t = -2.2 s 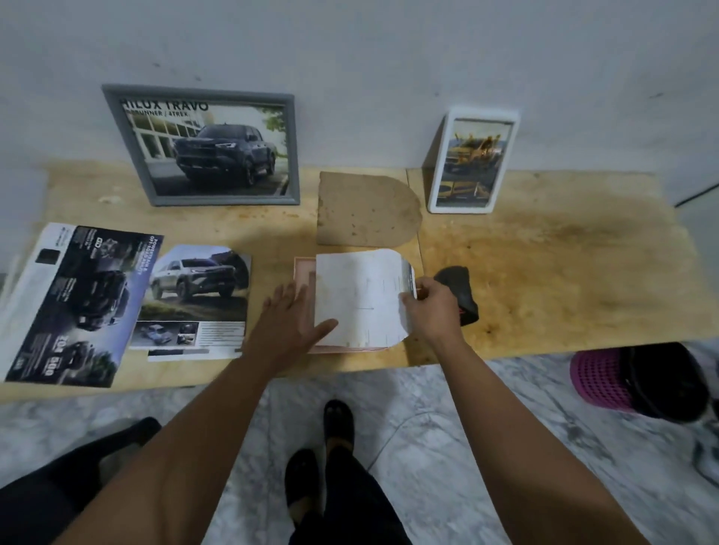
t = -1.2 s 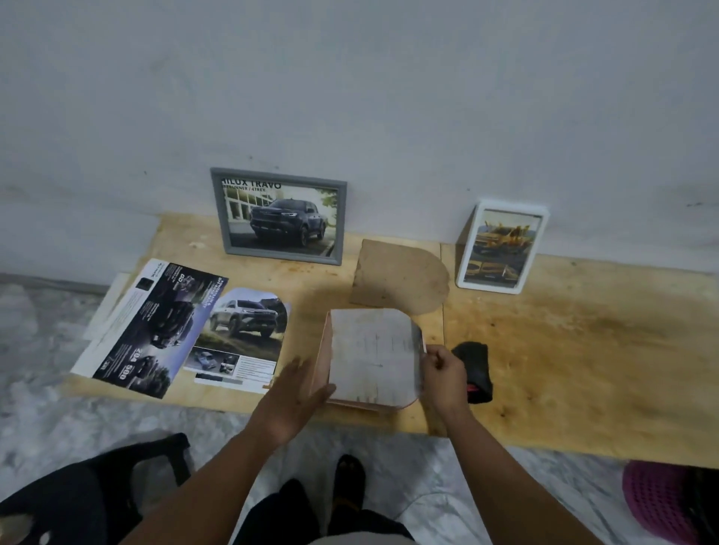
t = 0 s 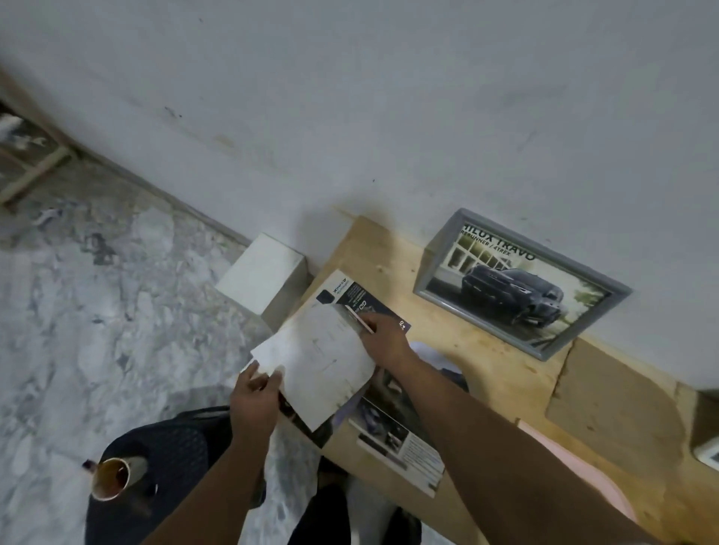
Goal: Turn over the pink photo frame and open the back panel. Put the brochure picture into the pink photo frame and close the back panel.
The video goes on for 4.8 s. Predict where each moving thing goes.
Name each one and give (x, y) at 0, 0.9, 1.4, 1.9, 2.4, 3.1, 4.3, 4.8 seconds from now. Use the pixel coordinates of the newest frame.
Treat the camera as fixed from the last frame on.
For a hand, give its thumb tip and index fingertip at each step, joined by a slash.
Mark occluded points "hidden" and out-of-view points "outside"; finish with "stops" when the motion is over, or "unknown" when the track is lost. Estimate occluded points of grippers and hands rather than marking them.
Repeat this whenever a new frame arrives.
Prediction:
arched car brochure cutout: (402, 425) (413, 412) (534, 479) outside (571, 529) (573, 524) (571, 517) (578, 519)
left hand: (279, 372)/(263, 368) (338, 413)/(327, 384) (468, 439)/(465, 438) (569, 517)/(573, 530) (536, 530)/(516, 482) outside/(518, 482) (524, 529)/(525, 471) (530, 516)/(527, 465)
right hand: (362, 333)/(355, 323) (457, 389)/(460, 361) (605, 510)/(602, 484) outside outside outside outside/(587, 542) (633, 526)/(630, 501)

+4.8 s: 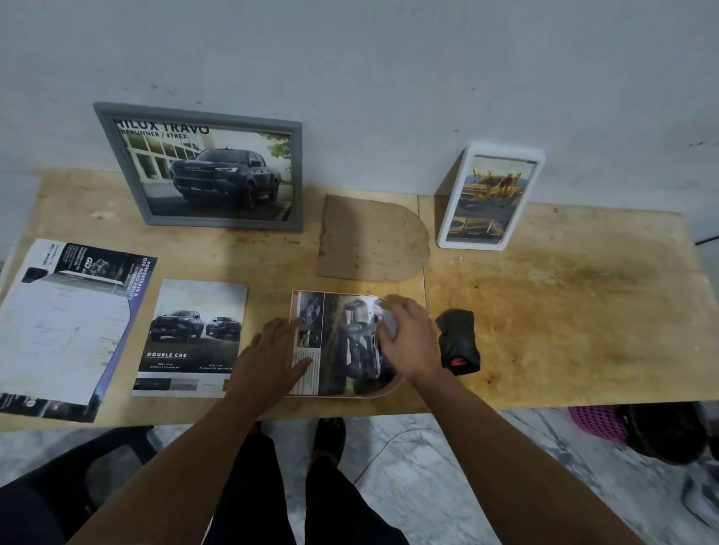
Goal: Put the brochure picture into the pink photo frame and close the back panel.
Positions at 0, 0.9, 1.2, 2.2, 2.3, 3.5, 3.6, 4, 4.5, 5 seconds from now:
brown arched back panel: (371, 238) (371, 239) (367, 244) (350, 347) (349, 346) (348, 339) stops
left hand: (309, 363)/(297, 325) (336, 233)/(326, 232) (325, 238)/(312, 234) (310, 369)/(296, 350) (308, 371)/(293, 348) (324, 383)/(310, 306) (325, 383)/(310, 309) (328, 397)/(311, 312) (323, 384)/(313, 313) (325, 376)/(312, 315)
right hand: (379, 323)/(379, 306) (418, 258)/(427, 252) (419, 269)/(428, 255) (408, 362)/(417, 340) (407, 362)/(416, 340) (378, 353)/(395, 320) (378, 352)/(395, 318) (369, 386)/(396, 317) stops

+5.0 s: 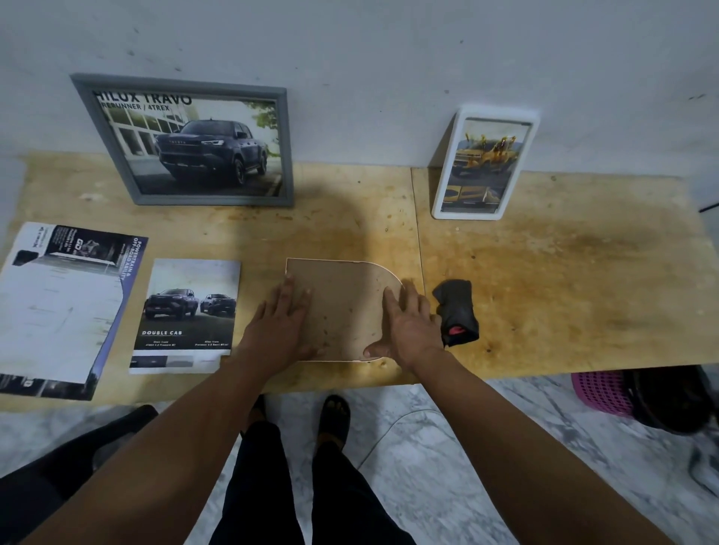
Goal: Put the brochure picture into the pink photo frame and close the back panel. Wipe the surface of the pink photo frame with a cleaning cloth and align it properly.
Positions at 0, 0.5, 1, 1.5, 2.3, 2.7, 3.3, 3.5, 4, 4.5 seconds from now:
pink arched photo frame: (343, 311) (343, 311) (343, 311) (354, 310) (355, 301) (349, 309) (350, 312) stops
arched car brochure cutout: hidden hidden hidden hidden (356, 298) (352, 305) (353, 309) (355, 312) (351, 317) (345, 316)
dark cleaning cloth with red patch: (456, 312) (456, 312) (456, 312) (456, 312) (456, 312) (454, 314) (463, 322) (464, 332) (416, 359) (370, 403)
left hand: (322, 348)/(307, 288) (311, 349)/(304, 306) (322, 367)/(307, 314) (324, 355)/(324, 327) (304, 309)/(315, 311) (312, 312)/(316, 316) (326, 332)/(302, 314) (331, 336)/(302, 317) (315, 364)/(290, 338) (312, 373)/(292, 336)
right hand: (366, 353)/(388, 287) (370, 349)/(380, 304) (380, 314)/(389, 297) (419, 309)/(411, 316) (410, 282)/(388, 312) (459, 284)/(460, 280) (450, 323)/(454, 324) (456, 327)/(444, 330) (400, 355)/(397, 353) (382, 386)/(371, 386)

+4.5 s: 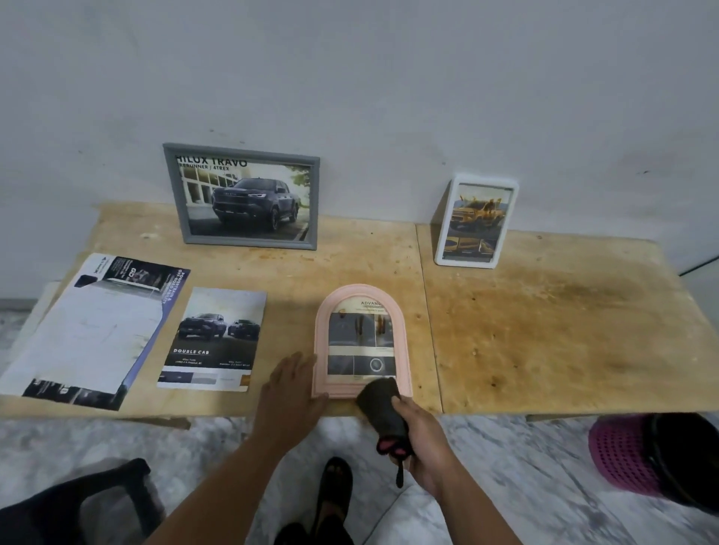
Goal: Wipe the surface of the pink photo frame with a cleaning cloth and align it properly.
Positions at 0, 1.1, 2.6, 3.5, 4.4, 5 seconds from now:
dark cleaning cloth with red patch: (384, 415) (370, 291) (339, 349) (338, 347) (341, 343) (356, 310)
left hand: (328, 394)/(310, 360) (338, 392)/(321, 328) stops
right hand: (395, 404)/(384, 406) (371, 295)/(371, 283) (343, 355)/(334, 349) (347, 359)/(338, 349) (353, 353)/(346, 344) (365, 317)/(359, 308)

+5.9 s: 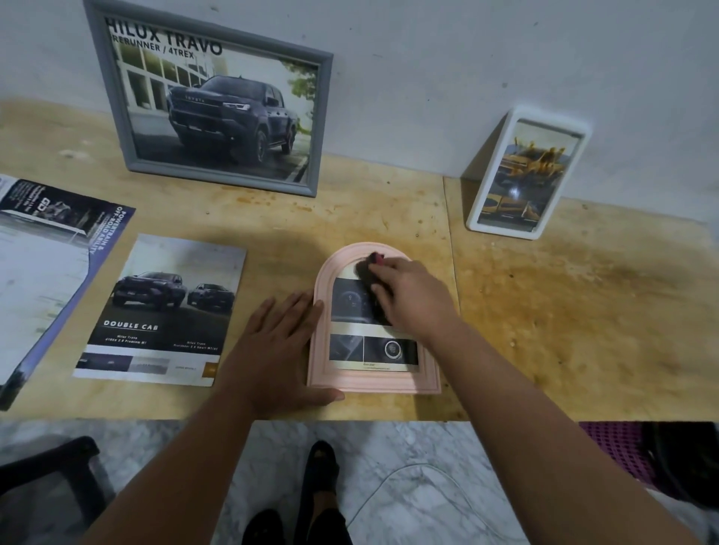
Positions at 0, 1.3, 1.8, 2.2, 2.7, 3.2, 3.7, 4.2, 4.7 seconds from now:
dark cleaning cloth with red patch: (371, 272) (345, 356) (391, 298) (392, 344) (400, 311) (400, 325) (385, 316) (382, 311) (406, 307)
right hand: (378, 280)/(371, 258) (363, 356)/(341, 353) (405, 305)/(393, 293) (410, 350)/(391, 341) (403, 331)/(395, 311) (415, 323)/(398, 314) (403, 335)/(393, 313) (386, 338)/(386, 303) (408, 304)/(401, 274)

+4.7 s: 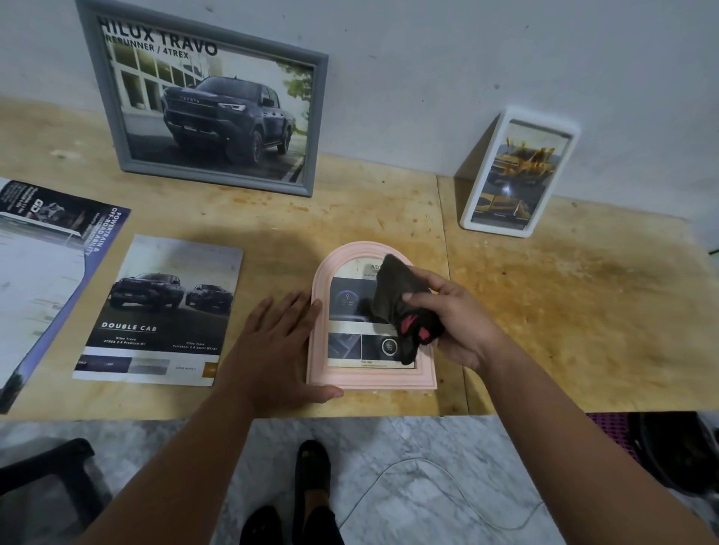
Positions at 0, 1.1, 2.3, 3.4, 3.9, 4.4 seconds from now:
dark cleaning cloth with red patch: (402, 306) (379, 281) (397, 335) (343, 355) (373, 282) (367, 315)
right hand: (404, 303)/(397, 274) (385, 291)/(383, 263) (409, 337)/(391, 326) (357, 368)/(336, 360) (385, 291)/(372, 268) (381, 315)/(361, 309)

